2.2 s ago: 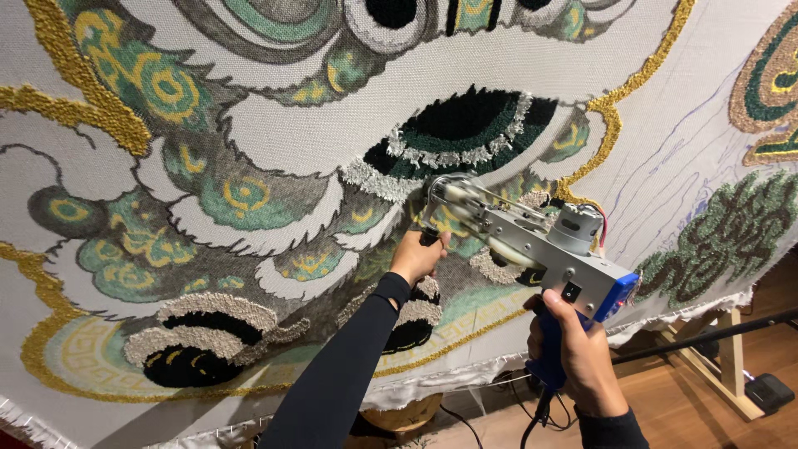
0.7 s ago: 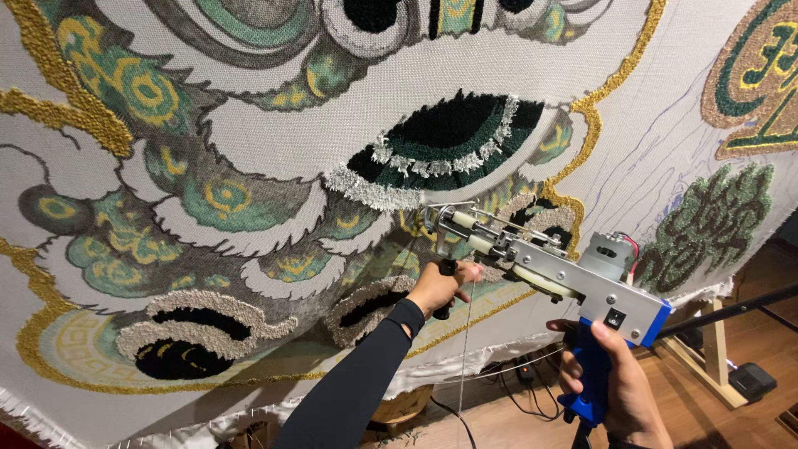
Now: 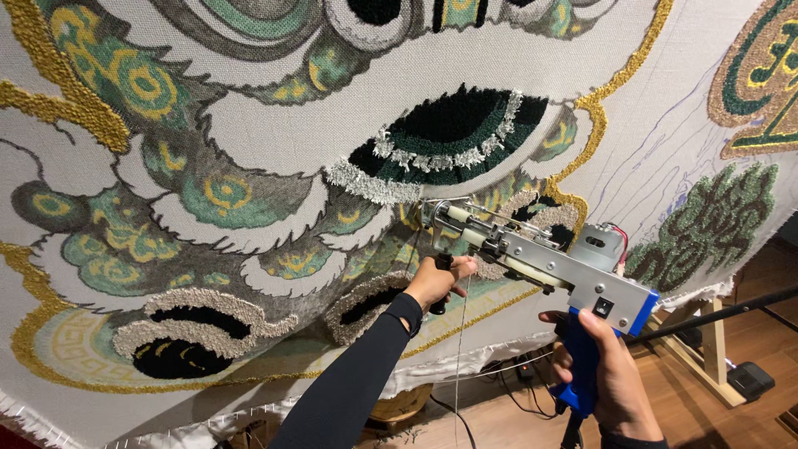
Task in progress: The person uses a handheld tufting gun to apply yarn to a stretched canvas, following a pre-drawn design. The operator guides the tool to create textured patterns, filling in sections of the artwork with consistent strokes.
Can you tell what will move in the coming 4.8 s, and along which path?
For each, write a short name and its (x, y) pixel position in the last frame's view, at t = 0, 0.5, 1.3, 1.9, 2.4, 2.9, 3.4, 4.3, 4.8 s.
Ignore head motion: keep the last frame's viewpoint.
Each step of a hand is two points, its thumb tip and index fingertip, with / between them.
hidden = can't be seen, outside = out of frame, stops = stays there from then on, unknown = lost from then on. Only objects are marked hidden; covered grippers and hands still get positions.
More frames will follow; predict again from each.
blue and silver tufting gun: (561, 268) (531, 253) (536, 250) (549, 251) (591, 258) (577, 268) (573, 265) (538, 250) (544, 244)
white yarn strand: (460, 337) (442, 319) (461, 308) (479, 302) (484, 327) (467, 338) (467, 334) (475, 289) (474, 300)
left hand: (472, 266)/(472, 263) (444, 243)/(444, 243) (444, 228)/(448, 225) (461, 236)/(454, 220) (486, 252)/(492, 252) (479, 261)/(481, 262) (477, 260)/(476, 256) (452, 235)/(450, 234) (455, 222)/(454, 224)
right hand: (587, 314)/(546, 319) (526, 296)/(524, 302) (535, 286)/(526, 307) (559, 293)/(542, 308) (622, 308)/(592, 322) (606, 316)/(574, 331) (598, 307)/(574, 325) (541, 288)/(532, 301) (546, 283)/(534, 296)

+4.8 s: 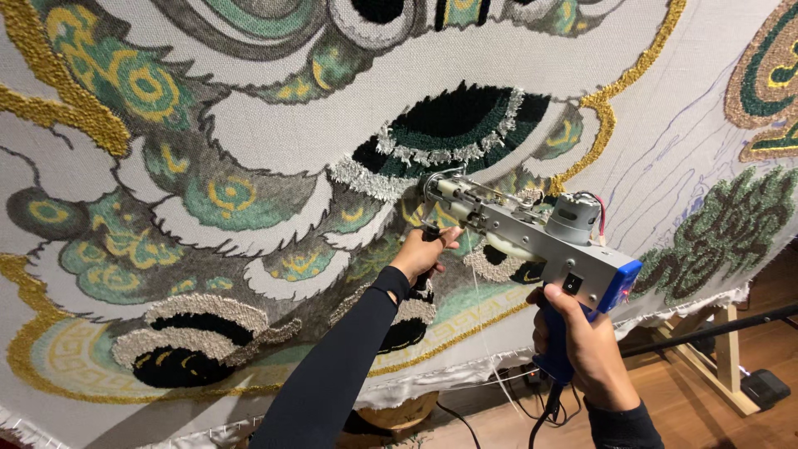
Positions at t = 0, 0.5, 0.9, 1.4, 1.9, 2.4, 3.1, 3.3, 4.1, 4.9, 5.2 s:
blue and silver tufting gun: (549, 249) (578, 256) (607, 261) (588, 273) (584, 271) (566, 264) (542, 254) (545, 249) (568, 253) (619, 270) (621, 275)
white yarn strand: (478, 306) (453, 326) (489, 338) (465, 347) (467, 345) (464, 336) (453, 321) (489, 290) (459, 310) (489, 337) (480, 340)
left hand: (459, 227)/(458, 229) (480, 246)/(487, 254) (497, 261)/(499, 264) (485, 272)/(493, 267) (480, 271)/(489, 267) (471, 260)/(478, 258) (457, 243)/(460, 240) (458, 237)/(461, 233) (472, 240)/(467, 226) (502, 253)/(509, 259) (504, 257)/(505, 253)
right hand: (551, 289)/(539, 302) (604, 302)/(582, 324) (643, 314)/(604, 322) (621, 320)/(595, 340) (613, 319)/(589, 338) (580, 307)/(559, 320) (546, 293)/(532, 310) (552, 287)/(535, 306) (581, 298)/(562, 315) (655, 325)/(599, 320) (660, 330)/(601, 323)

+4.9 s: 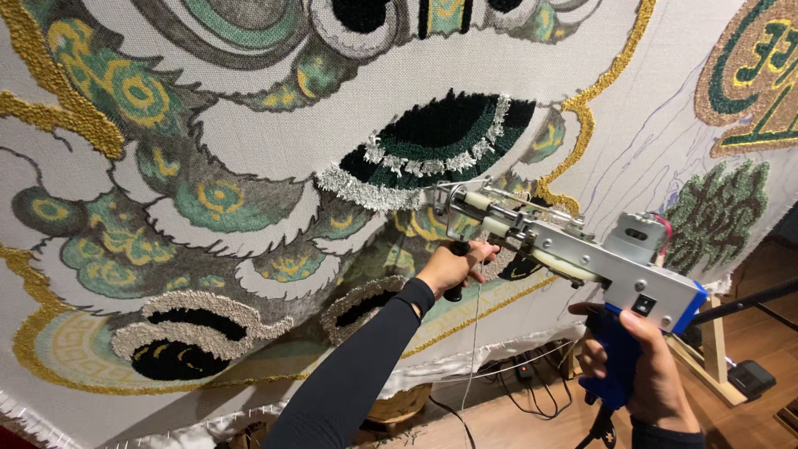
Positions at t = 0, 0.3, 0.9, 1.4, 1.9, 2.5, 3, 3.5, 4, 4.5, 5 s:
blue and silver tufting gun: (596, 262) (598, 266) (575, 268) (572, 268) (567, 267) (568, 267) (555, 255) (536, 248) (528, 243) (528, 236) (539, 240)
white yarn strand: (475, 331) (466, 333) (452, 343) (454, 342) (449, 343) (451, 342) (445, 333) (436, 317) (437, 310) (458, 310) (473, 308)
left hand: (487, 248)/(494, 254) (488, 252)/(490, 248) (472, 275)/(479, 278) (478, 272)/(473, 276) (474, 269)/(476, 265) (474, 269)/(476, 263) (466, 261)/(466, 259) (424, 251)/(404, 254) (399, 232)/(386, 224) (400, 225)/(388, 219) (425, 232)/(414, 233)
right hand: (628, 313)/(577, 310) (632, 318)/(579, 313) (605, 315)/(560, 316) (600, 313)/(556, 314) (593, 311)/(556, 317) (595, 309)/(553, 314) (574, 297)/(542, 305) (541, 284)/(540, 297) (530, 280)/(518, 298) (531, 274)/(518, 292) (544, 281)/(523, 289)

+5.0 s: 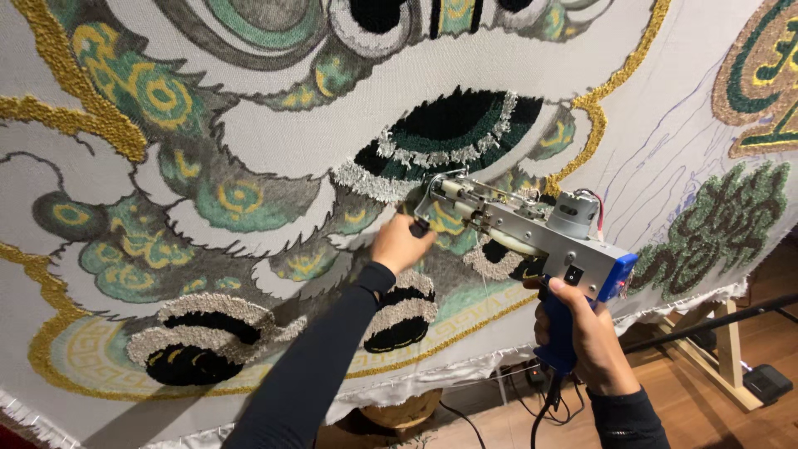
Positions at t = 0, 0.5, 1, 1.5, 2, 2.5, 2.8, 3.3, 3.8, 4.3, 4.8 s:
blue and silver tufting gun: (550, 243) (578, 260) (637, 261) (614, 267) (604, 258) (600, 192) (511, 180) (487, 260) (495, 279) (519, 272) (613, 292)
white yarn strand: (484, 312) (484, 320) (520, 334) (511, 338) (499, 336) (495, 322) (521, 337) (476, 312) (522, 374) (485, 408) (508, 397)
left hand: (435, 236)/(423, 237) (478, 248)/(485, 249) (517, 264)/(522, 268) (502, 267)/(505, 266) (493, 268)/(501, 264) (492, 250)/(499, 246) (409, 247)/(415, 236) (396, 309)/(406, 302) (400, 317)/(402, 310) (419, 313)/(420, 309) (513, 310)/(510, 302)
right hand: (556, 284)/(534, 292) (599, 298)/(579, 312) (677, 308)/(624, 310) (647, 308)/(636, 339) (652, 295)/(609, 307) (479, 379)/(474, 381) (613, 421)/(633, 442) outside/(773, 102) (633, 140)/(616, 143) (643, 256)/(571, 279) (672, 319)/(645, 345)

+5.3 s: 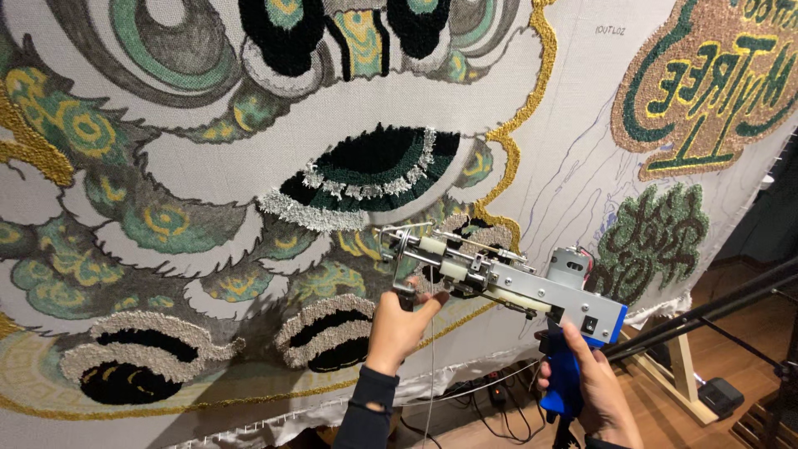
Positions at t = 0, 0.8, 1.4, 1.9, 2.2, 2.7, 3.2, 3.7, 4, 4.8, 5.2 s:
blue and silver tufting gun: (536, 291) (484, 275) (482, 271) (476, 266) (464, 261) (439, 264) (428, 263) (430, 256) (432, 254) (493, 266) (492, 271)
white yarn strand: (431, 374) (380, 355) (385, 353) (383, 347) (382, 343) (370, 333) (373, 325) (381, 308) (385, 312) (404, 340) (400, 343)
left hand: (441, 298)/(420, 284) (402, 284)/(385, 300) (400, 282)/(382, 297) (399, 275)/(381, 287) (396, 272)/(376, 286) (348, 268)/(336, 270) (333, 263)/(329, 262) (336, 256)/(329, 252) (339, 254)/(332, 249) (413, 269)/(422, 272) (412, 273)/(421, 273)
right hand: (568, 323)/(552, 340) (490, 310)/(492, 326) (483, 303)/(485, 318) (476, 297)/(479, 310) (458, 292)/(464, 308) (424, 296)/(431, 299) (410, 298)/(417, 307) (412, 291)/(418, 299) (414, 288)/(421, 297) (497, 307)/(494, 324) (498, 311)/(492, 324)

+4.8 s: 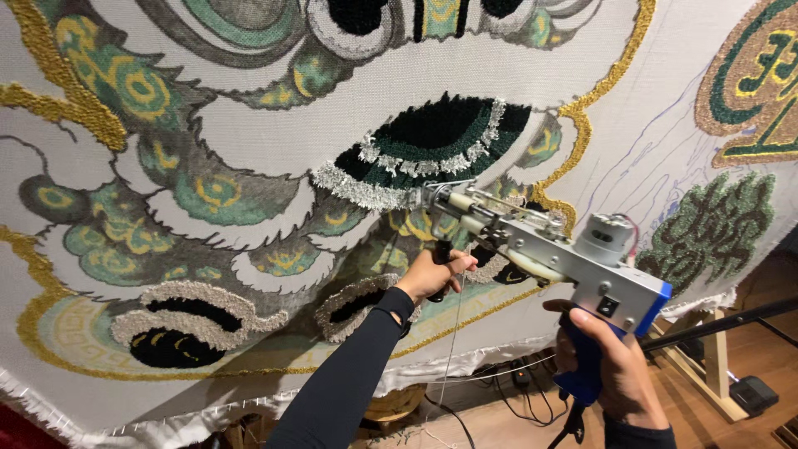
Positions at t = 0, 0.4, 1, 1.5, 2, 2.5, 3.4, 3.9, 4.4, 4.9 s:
blue and silver tufting gun: (567, 264) (566, 270) (551, 272) (516, 254) (511, 246) (517, 242) (587, 266) (564, 270) (551, 263) (530, 254)
white yarn strand: (454, 334) (449, 337) (435, 346) (424, 324) (418, 324) (442, 311) (464, 336) (447, 347) (446, 340) (434, 330)
left hand: (468, 259)/(475, 262) (467, 263)/(473, 262) (459, 267)/(460, 270) (433, 248)/(440, 242) (428, 232)/(427, 236) (431, 231)/(431, 232) (482, 262)/(484, 259) (469, 270)/(473, 269) (463, 264)/(464, 260) (447, 255)/(452, 254)
right hand: (578, 314)/(570, 331) (577, 317)/(566, 331) (558, 315)/(552, 334) (512, 293)/(512, 298) (504, 284)/(503, 299) (509, 281)/(503, 290) (605, 318)/(572, 315) (582, 319)/(556, 321) (563, 307)/(538, 307) (535, 297)/(533, 313)

